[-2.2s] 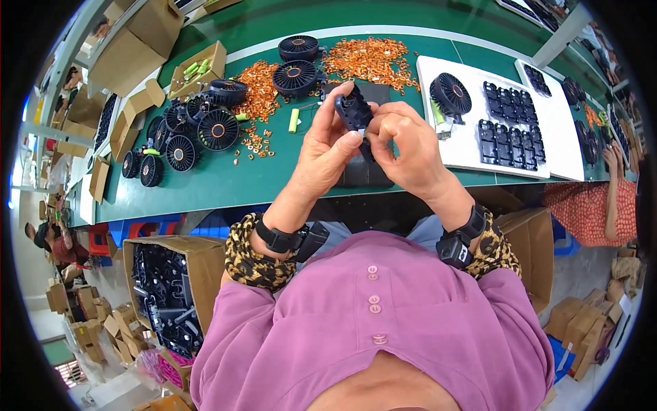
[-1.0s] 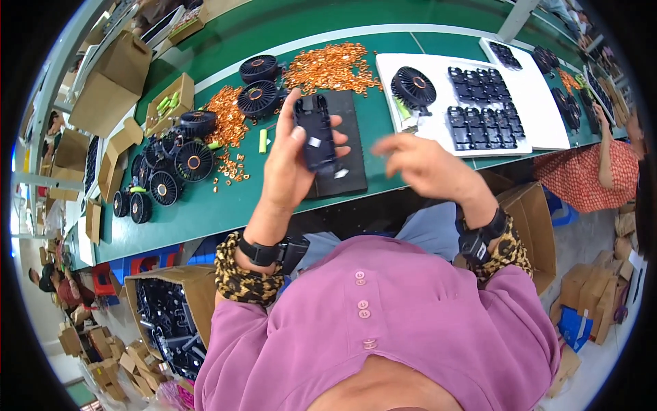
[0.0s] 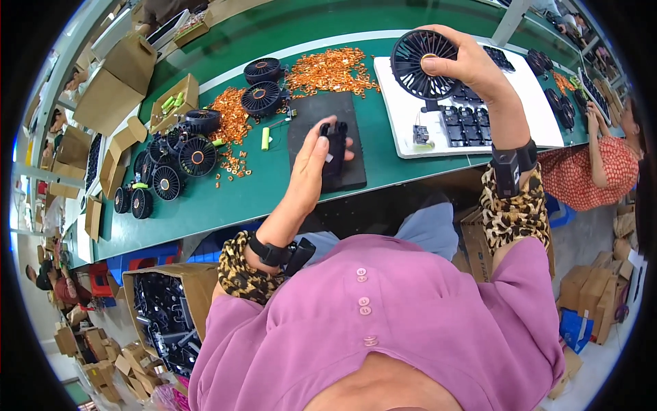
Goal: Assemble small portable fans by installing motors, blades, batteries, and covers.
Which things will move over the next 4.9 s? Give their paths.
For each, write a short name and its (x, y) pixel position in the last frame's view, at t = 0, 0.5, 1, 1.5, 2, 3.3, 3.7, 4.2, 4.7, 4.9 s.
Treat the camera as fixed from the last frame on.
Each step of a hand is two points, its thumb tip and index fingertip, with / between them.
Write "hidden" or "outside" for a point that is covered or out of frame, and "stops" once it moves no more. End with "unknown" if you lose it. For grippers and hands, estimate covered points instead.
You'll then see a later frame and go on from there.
black fan handle shell: (334, 152) (354, 148) (348, 163) (323, 154) (338, 149) stops
round black fan head: (425, 65) (362, 77) (356, 102) (321, 98) (331, 99) (323, 99) stops
green cylindrical battery: (423, 148) (350, 193) (337, 203) (331, 192) (350, 184) hidden hidden hidden hidden hidden
left hand: (324, 136)/(337, 122) (328, 121)/(362, 119) (356, 145)/(362, 141) (310, 130)/(310, 128) (320, 138)/(319, 124) (331, 137)/(329, 113) (329, 139)/(329, 107) (328, 145)/(324, 123) (327, 145)/(323, 133) (327, 146)/(323, 135)
right hand: (421, 68)/(414, 41) (353, 82)/(358, 50) (348, 106)/(357, 74) (315, 95)/(317, 88) (324, 98)/(329, 92) (351, 134)/(343, 124) (358, 133)/(351, 125) (351, 128)/(353, 124) (349, 126)/(348, 123) (347, 127)/(347, 122)

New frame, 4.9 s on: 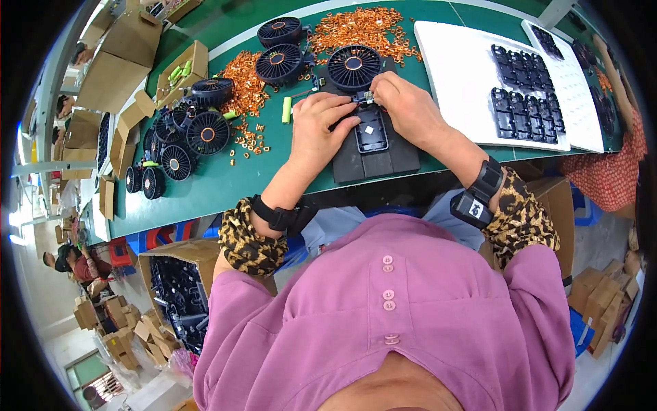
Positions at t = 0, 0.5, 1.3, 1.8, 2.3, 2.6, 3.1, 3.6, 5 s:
green cylindrical battery: hidden hidden hidden hidden (403, 106) (387, 127) (379, 126) (372, 122) (371, 128)
left hand: (357, 121)/(353, 107) (357, 121)/(351, 112) (355, 110)/(354, 104) (352, 114)/(356, 104) (358, 117)/(384, 97) (360, 116)/(389, 106) (357, 116)/(365, 111) (360, 120)/(363, 115) (382, 56)/(386, 53)
right hand: (382, 100)/(382, 95) (376, 103)/(376, 97) (374, 105)/(374, 99) (386, 102)/(385, 93) (416, 118)/(412, 103) (409, 138)/(398, 125) (382, 136)/(387, 135) (370, 148)/(373, 126) (403, 67)/(401, 66)

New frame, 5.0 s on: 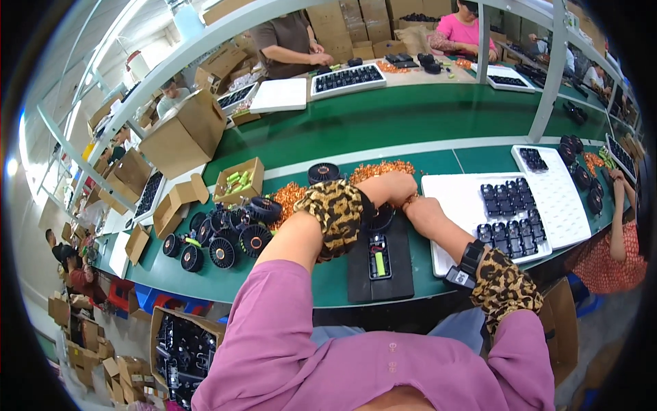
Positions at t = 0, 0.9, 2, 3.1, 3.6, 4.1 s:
black fan handle cover: (490, 200) (490, 200) (490, 200) (490, 200) (482, 194) (457, 230)
left hand: (397, 202)/(401, 199) (369, 266)/(372, 262) (364, 242)/(362, 240) (368, 231)/(367, 222) (477, 217)/(473, 211) (451, 202)/(450, 198)
right hand: (412, 211)/(410, 210) (395, 236)/(394, 234) (404, 249)/(392, 236) (403, 250)/(396, 229) (465, 272)/(464, 262) (471, 241)/(465, 238)

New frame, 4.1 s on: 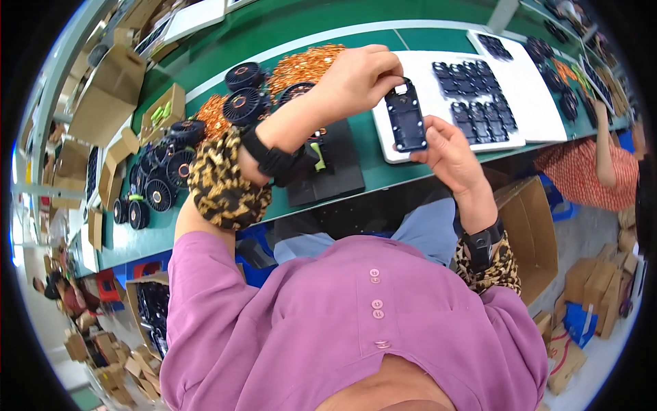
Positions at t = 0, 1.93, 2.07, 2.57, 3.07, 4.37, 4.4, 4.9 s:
black fan handle shell: (319, 152) hidden hidden (316, 150) (436, 23) hidden hidden hidden
round black fan head: (297, 99) hidden hidden (303, 95) outside (298, 13) stops
black fan handle cover: (406, 116) (318, 164) (317, 164) (312, 149) (435, 21) hidden hidden hidden
left hand: (394, 83)/(393, 77) (334, 127)/(334, 98) (335, 131)/(335, 93) (328, 177)/(328, 132) (202, 234)/(197, 225) (244, 169)/(248, 139) (242, 170)/(248, 140) (238, 171)/(244, 147)
right hand: (428, 131)/(419, 127) (291, 122)/(283, 91) (290, 122)/(286, 90) (303, 85)/(320, 75) (417, 16)/(420, 11) (287, 179)/(277, 171) (286, 182)/(277, 174) (273, 191)/(265, 185)

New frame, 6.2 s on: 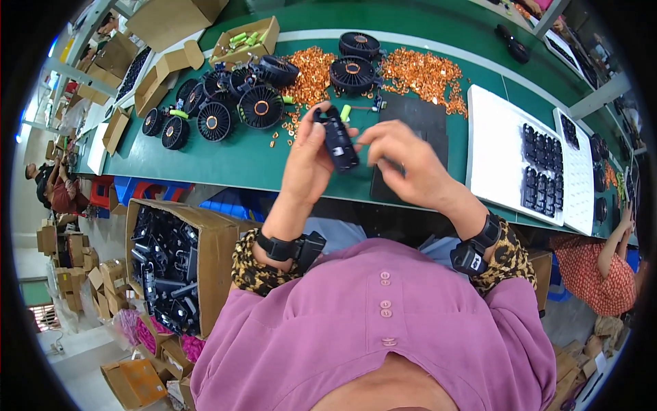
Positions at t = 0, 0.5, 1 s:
black fan handle shell: (337, 138) (329, 107) (311, 81)
round black fan head: (352, 74) (354, 86) (383, 41)
green cylindrical battery: (345, 113) (345, 113) (341, 61)
left hand: (320, 123)/(327, 103) (318, 86)/(326, 79) (304, 64)/(311, 47)
right hand: (382, 158)/(375, 152) (354, 80)/(371, 73) (390, 52)/(385, 30)

